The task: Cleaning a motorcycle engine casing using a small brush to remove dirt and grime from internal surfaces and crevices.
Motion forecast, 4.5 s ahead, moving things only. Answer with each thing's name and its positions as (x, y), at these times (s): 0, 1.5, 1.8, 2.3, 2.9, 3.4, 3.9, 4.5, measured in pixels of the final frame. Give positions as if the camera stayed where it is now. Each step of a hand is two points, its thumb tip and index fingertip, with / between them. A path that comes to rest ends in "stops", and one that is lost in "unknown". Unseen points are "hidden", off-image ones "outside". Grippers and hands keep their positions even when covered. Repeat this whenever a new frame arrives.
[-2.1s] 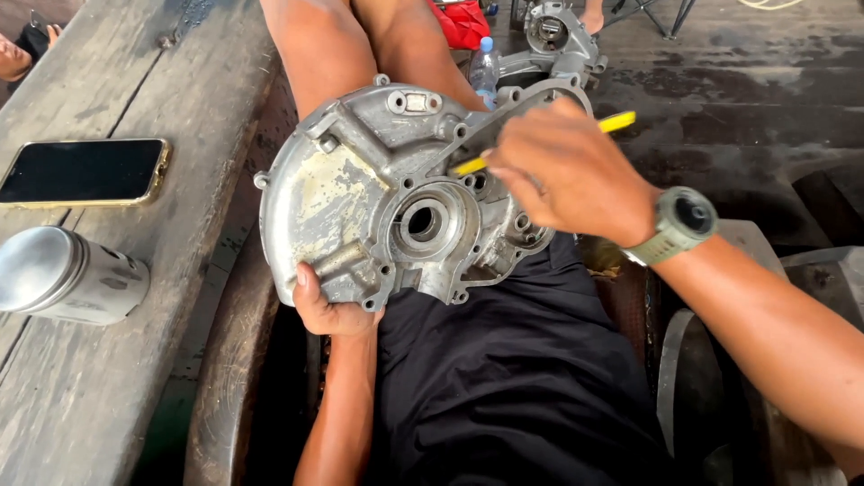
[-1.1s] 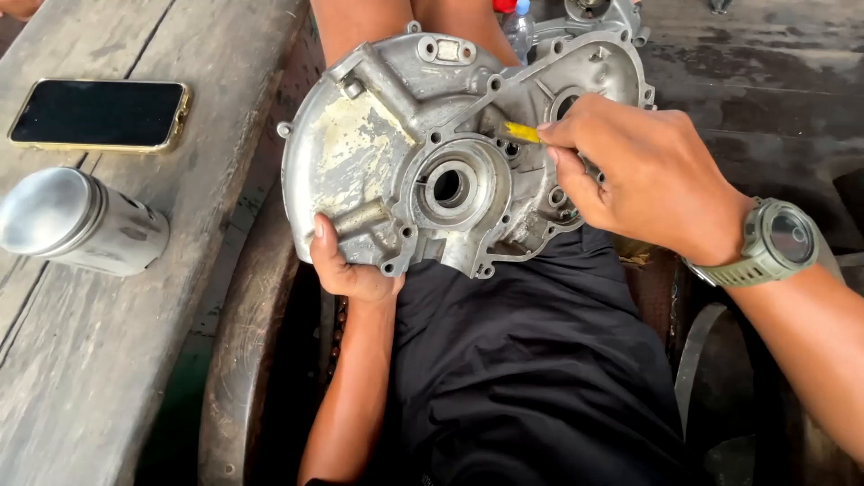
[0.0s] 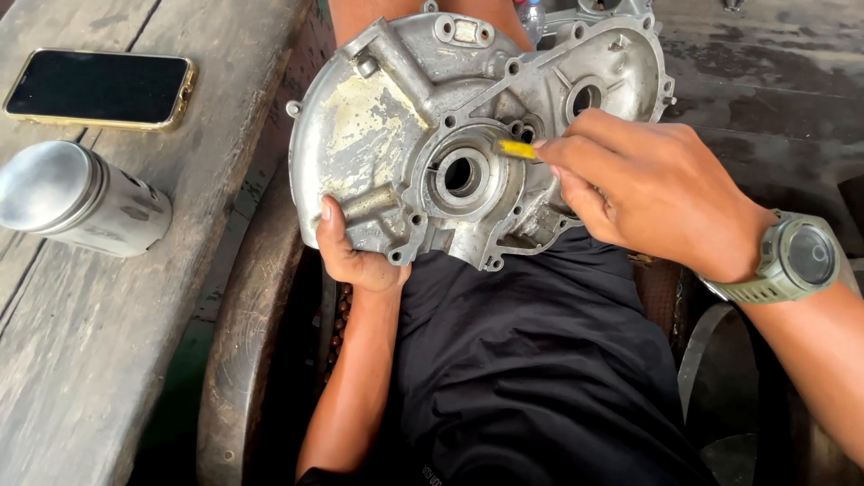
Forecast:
silver motorcycle engine casing half: (467, 132) (463, 132) (462, 130) (469, 136) (447, 145) (455, 144) (467, 130) (461, 134)
small yellow-handled wire brush: (556, 157) (560, 196) (567, 213) (561, 245) (595, 272) (588, 173) (572, 170) (560, 196)
left hand: (327, 205)/(349, 212) (353, 192)/(414, 195) (352, 191)/(412, 187) (390, 213)/(403, 192) (374, 205)/(389, 244) (379, 200)/(394, 242) (390, 219)/(357, 200) (387, 217)/(364, 194)
right hand: (571, 163)/(548, 158) (553, 192)/(549, 191) (559, 196)/(557, 215) (548, 214)/(543, 199) (574, 222)/(580, 223) (588, 190)/(575, 159) (563, 185)/(553, 166) (565, 187)/(559, 175)

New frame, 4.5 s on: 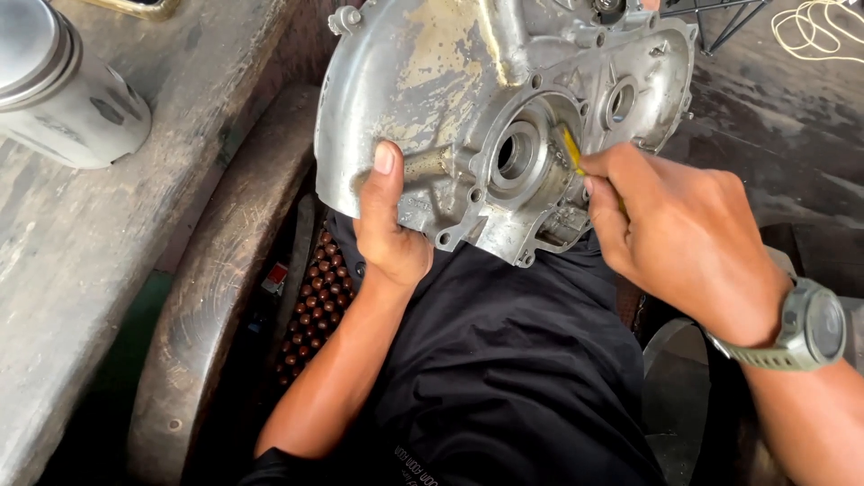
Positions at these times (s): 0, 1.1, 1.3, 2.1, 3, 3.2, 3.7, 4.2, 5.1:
silver motorcycle engine casing half: (513, 105) (518, 105) (519, 105) (519, 102) (511, 105) (514, 107) (509, 98) (506, 97) (523, 68)
small yellow-handled wire brush: (594, 192) (685, 233) (674, 224) (586, 232) (571, 193) (572, 212) (501, 236) (514, 200) (589, 261)
left hand: (409, 181)/(394, 149) (401, 158)/(449, 162) (388, 150)/(452, 161) (393, 144)/(452, 158) (408, 186)/(389, 153) (408, 185)/(393, 153) (372, 149)/(404, 134) (364, 131)/(433, 139) (375, 44)/(400, 86)
right hand: (602, 183)/(597, 170) (660, 158)/(655, 161) (651, 161)/(649, 158) (575, 189)/(581, 173) (566, 208)/(573, 151) (550, 209)/(542, 176) (491, 244)/(498, 253) (515, 201)/(518, 225) (558, 281)/(563, 270)

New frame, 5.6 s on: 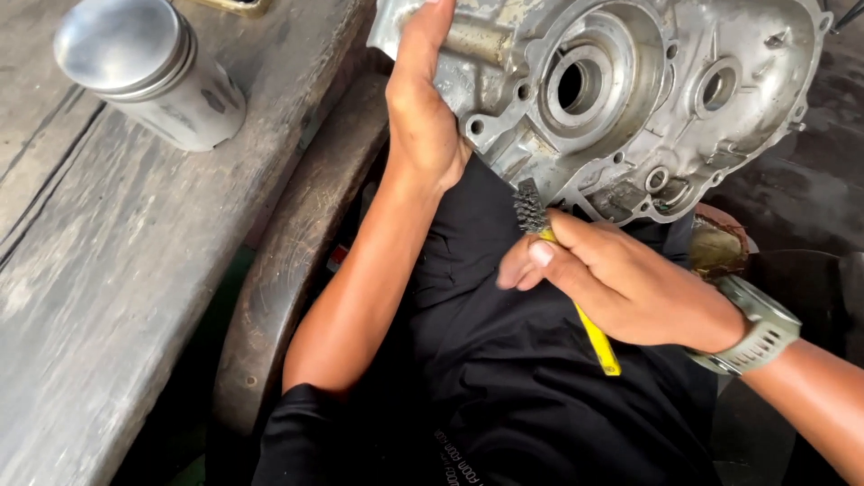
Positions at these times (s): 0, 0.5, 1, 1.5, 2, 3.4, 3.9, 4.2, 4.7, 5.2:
silver motorcycle engine casing half: (601, 54) (601, 57) (607, 48) outside outside (595, 65) (584, 68) (602, 72) (635, 83) (608, 89)
small yellow-handled wire brush: (567, 277) (530, 349) outside outside outside outside outside outside outside outside
left hand: (422, 33)/outside (430, 29)/(459, 56) (426, 33)/(458, 66) outside outside (357, 141)/(334, 100) (306, 111)/(321, 50) (317, 113)/(346, 31) (343, 108)/(371, 27) (352, 118)/(385, 61)
right hand: (534, 250)/(511, 278) (523, 363)/(532, 355) (838, 32)/outside outside outside outside outside outside outside outside

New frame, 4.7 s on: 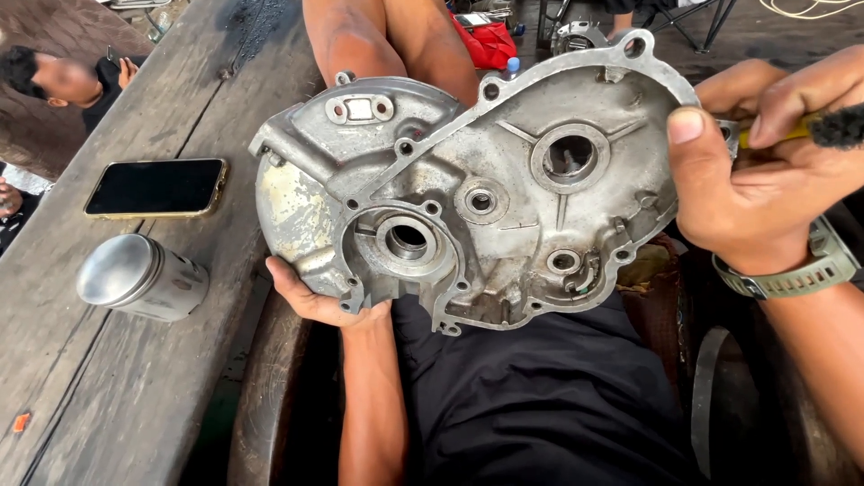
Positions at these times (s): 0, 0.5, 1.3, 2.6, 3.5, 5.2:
silver motorcycle engine casing half: (443, 192) (439, 195) (437, 191) (406, 169) (449, 180) (389, 100)
small yellow-handled wire brush: (790, 131) (794, 145) (767, 140) (660, 90) (687, 115) hidden
left hand: (269, 258)/(284, 196) (287, 258)/(310, 208) (281, 252)/(290, 206) (356, 279)/(244, 260) (333, 276)/(303, 267) (205, 183)/(119, 165)
right hand: (687, 109)/(788, 125) (669, 125)/(767, 147) (650, 120)/(743, 135) (603, 66)/(647, 86) (647, 91)/(681, 116) (782, 31)/outside

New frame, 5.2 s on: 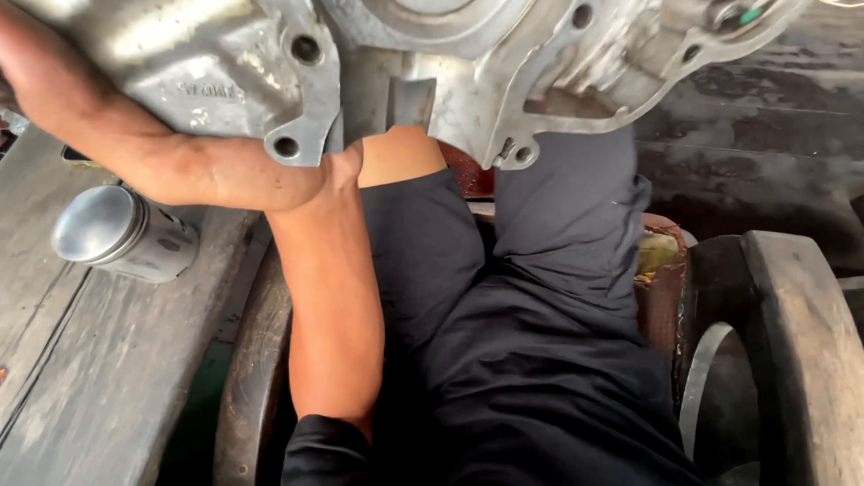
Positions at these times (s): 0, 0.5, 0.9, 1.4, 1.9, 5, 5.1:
silver motorcycle engine casing half: (452, 47) (449, 62) (473, 14) (486, 9) (465, 49) (449, 208) (438, 209)
small yellow-handled wire brush: hidden hidden hidden outside (633, 30) hidden (662, 204)
left hand: (241, 126)/(149, 98) (214, 169)/(125, 126) (256, 165)/(201, 112) (312, 101)/(265, 38) (317, 71)/(301, 5) (264, 225)/(174, 218) (143, 254)/(107, 218)
right hand: outside (216, 65)/(49, 56) unknown

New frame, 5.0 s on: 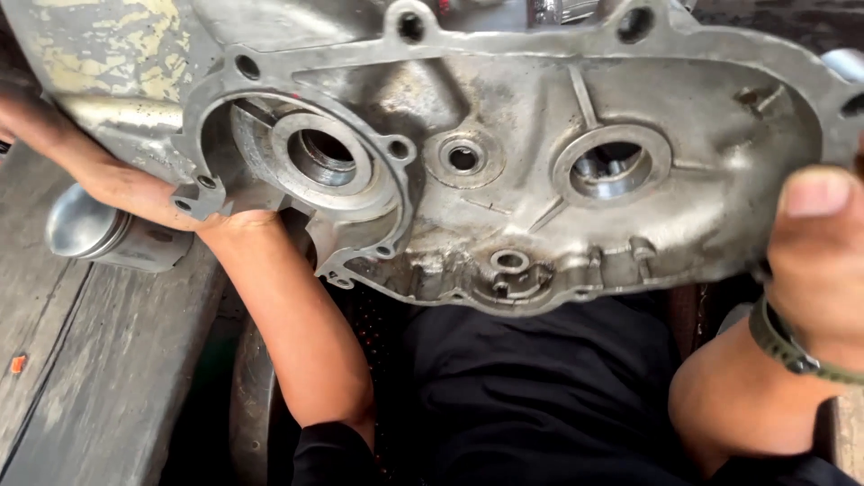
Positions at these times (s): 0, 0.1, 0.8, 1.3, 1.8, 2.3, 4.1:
silver motorcycle engine casing half: (398, 121) (396, 110) (390, 52) (367, 82) (413, 54) (253, 146) (286, 183)
small yellow-handled wire brush: hidden outside (732, 77) (730, 61) outside outside (501, 164)
left hand: (142, 116)/(0, 108) (22, 142)/outside (63, 100)/outside outside outside outside outside
right hand: (817, 184)/(849, 205) (802, 140)/(816, 75) (679, 58)/(720, 93) (669, 66)/(717, 81) (693, 1)/(738, 21) outside (477, 163)/(496, 156)

